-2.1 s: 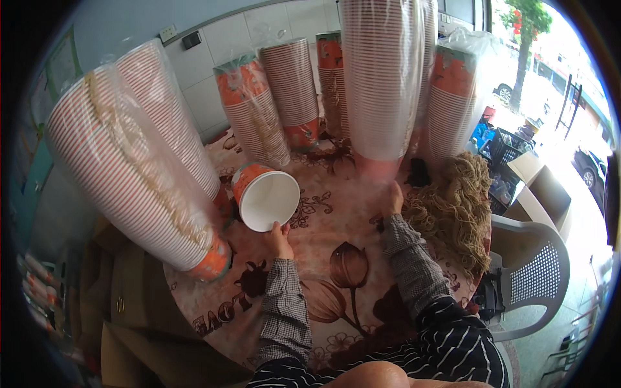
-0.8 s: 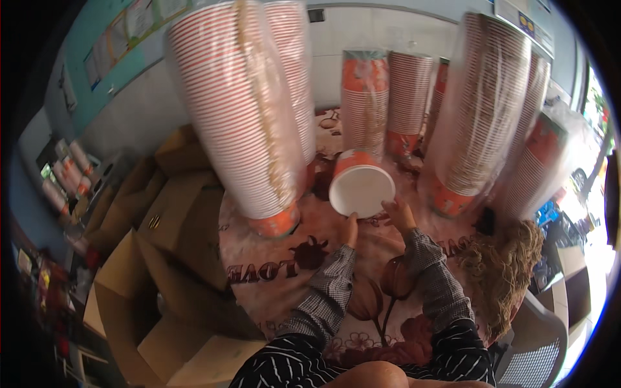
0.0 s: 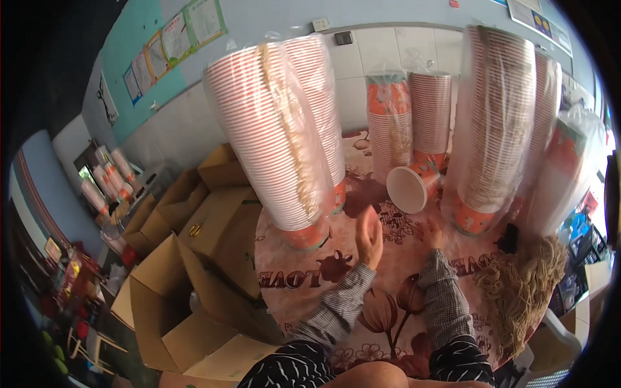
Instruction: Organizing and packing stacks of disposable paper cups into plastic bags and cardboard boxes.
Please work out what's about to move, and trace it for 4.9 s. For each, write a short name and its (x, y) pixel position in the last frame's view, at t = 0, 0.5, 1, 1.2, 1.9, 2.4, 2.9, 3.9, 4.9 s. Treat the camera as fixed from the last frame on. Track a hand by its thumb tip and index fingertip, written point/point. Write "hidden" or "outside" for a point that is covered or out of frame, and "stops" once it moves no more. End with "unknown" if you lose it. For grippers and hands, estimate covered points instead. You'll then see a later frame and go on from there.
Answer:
tall bagged stack of paper cups: (274, 144) (274, 144) (269, 149) (275, 150) (263, 149) (269, 150) (281, 143) (304, 146) (261, 198)
left hand: (379, 217)/(369, 202) (237, 56)/(226, 38) (216, 62)/(212, 61) (220, 67)/(215, 58) (220, 72)/(213, 44) (263, 142)/(259, 113) (293, 250)/(291, 240) (277, 218)/(285, 215) (286, 292)/(283, 281)
right hand: (427, 221)/(427, 217) (418, 239)/(414, 236) (413, 236)/(409, 235) (415, 237)/(410, 236) (413, 237)/(409, 235) (419, 238)/(415, 236) (424, 241)/(420, 239) (342, 210)/(338, 207) (361, 248)/(351, 250)

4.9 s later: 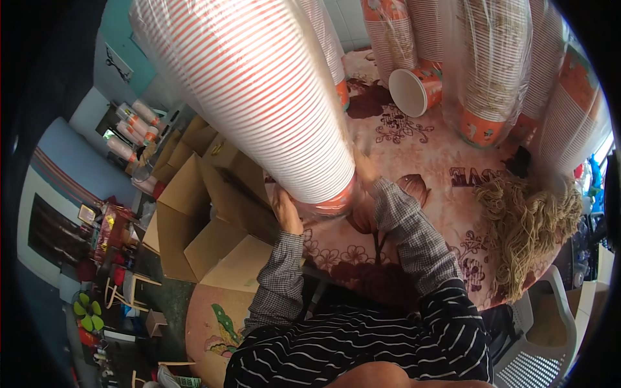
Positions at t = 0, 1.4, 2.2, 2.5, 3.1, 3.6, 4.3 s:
tall bagged stack of paper cups: (257, 97) (269, 107) (270, 108) (271, 107) (271, 107) (273, 111) (271, 114)
left hand: (283, 183)/(283, 175) (324, 213)/(323, 198) unknown
right hand: (355, 142)/(350, 148) (356, 210)/(343, 188) (354, 210)/(339, 187) (355, 210)/(339, 186) (352, 210)/(337, 186) (345, 209)/(329, 183) (347, 207)/(332, 184)

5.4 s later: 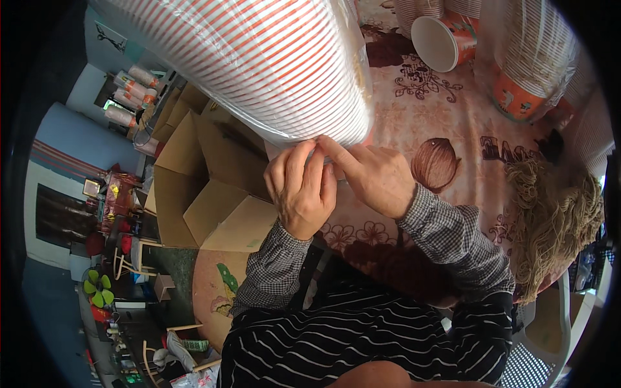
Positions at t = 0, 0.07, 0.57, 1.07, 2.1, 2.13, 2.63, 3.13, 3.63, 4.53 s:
tall bagged stack of paper cups: (262, 60) (260, 60) (264, 65) (266, 64) (279, 73) (279, 73) (278, 69) (284, 68) (281, 66) (270, 53)
left hand: (326, 166)/(321, 146) (326, 167)/(321, 147) (306, 160)/(303, 135) (305, 154)/(304, 134) (306, 154)/(305, 133) (306, 154)/(305, 134) (309, 154)/(305, 134) (311, 154)/(310, 133) (310, 148)/(303, 115) (299, 136)/(296, 110)
right hand: (344, 170)/(327, 135) (344, 170)/(325, 135) (336, 167)/(326, 135) (337, 169)/(326, 135) (338, 169)/(326, 136) (337, 169)/(325, 135) (335, 163)/(311, 117) (342, 162)/(327, 104) (339, 165)/(328, 105) (343, 148)/(325, 108)

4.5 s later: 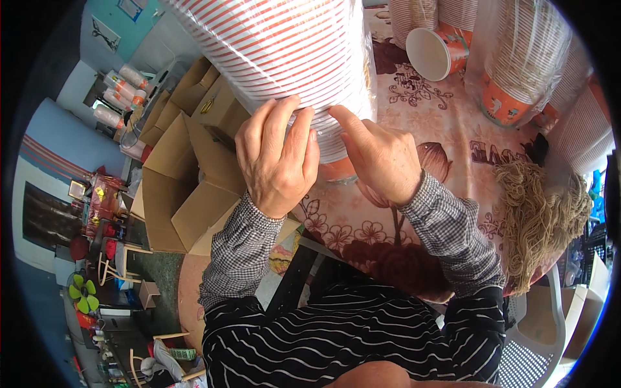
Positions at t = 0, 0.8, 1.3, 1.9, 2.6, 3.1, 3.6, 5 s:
tall bagged stack of paper cups: (286, 50) (282, 46) (278, 44) (280, 46) (281, 45) (280, 46) (274, 39) (281, 53)
left hand: (309, 132)/(309, 107) (310, 131)/(312, 106) (308, 130)/(309, 107) (307, 129)/(308, 106) (307, 130)/(309, 105) (303, 130)/(308, 106) (310, 127)/(310, 106) (302, 122)/(300, 86)
right hand: (349, 146)/(335, 107) (346, 146)/(336, 106) (338, 164)/(335, 106) (339, 155)/(335, 105) (335, 157)/(333, 104) (339, 152)/(333, 106) (342, 161)/(335, 107) (337, 121)/(315, 87)

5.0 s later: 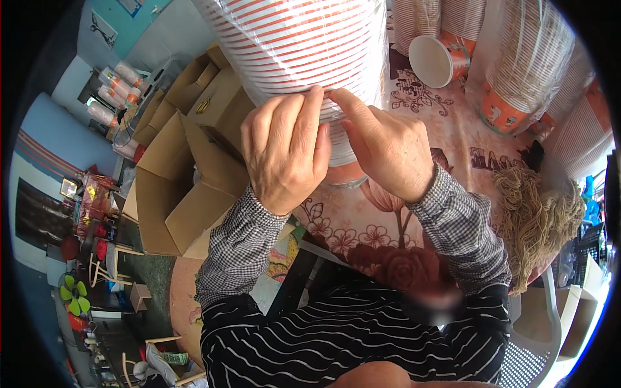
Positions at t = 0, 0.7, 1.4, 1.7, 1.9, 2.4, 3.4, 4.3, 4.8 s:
tall bagged stack of paper cups: (303, 50) (305, 42) (290, 20) (287, 3) (285, 5) (290, 9) (308, 9) (312, 11) (315, 16)
left hand: (318, 124)/(322, 86) (312, 114)/(321, 83) (313, 117)/(317, 85) (306, 113)/(312, 84) (296, 109)/(301, 84) (310, 110)/(317, 83) (329, 129)/(333, 98) (335, 122)/(333, 96) (334, 122)/(332, 98)
right hand: (353, 124)/(336, 88) (355, 122)/(338, 87) (352, 131)/(338, 90) (355, 130)/(338, 93) (355, 130)/(337, 91) (357, 131)/(341, 86) (364, 123)/(347, 88) (364, 123)/(344, 77) (365, 119)/(344, 77)

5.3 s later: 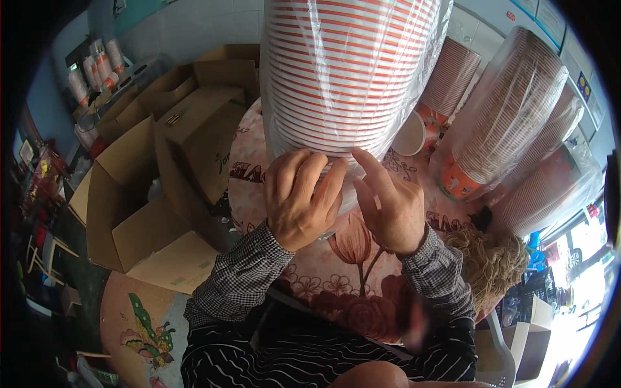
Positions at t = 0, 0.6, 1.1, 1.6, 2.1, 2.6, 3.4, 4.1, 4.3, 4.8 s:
right hand: (360, 184)/(358, 144) (360, 179)/(358, 136) (361, 176)/(359, 135) (362, 171)/(361, 128) (367, 157)/(361, 124) (387, 145)/(375, 124) (372, 142)/(371, 123) (364, 152)/(369, 125) (360, 153)/(368, 123) (364, 146)/(370, 122)

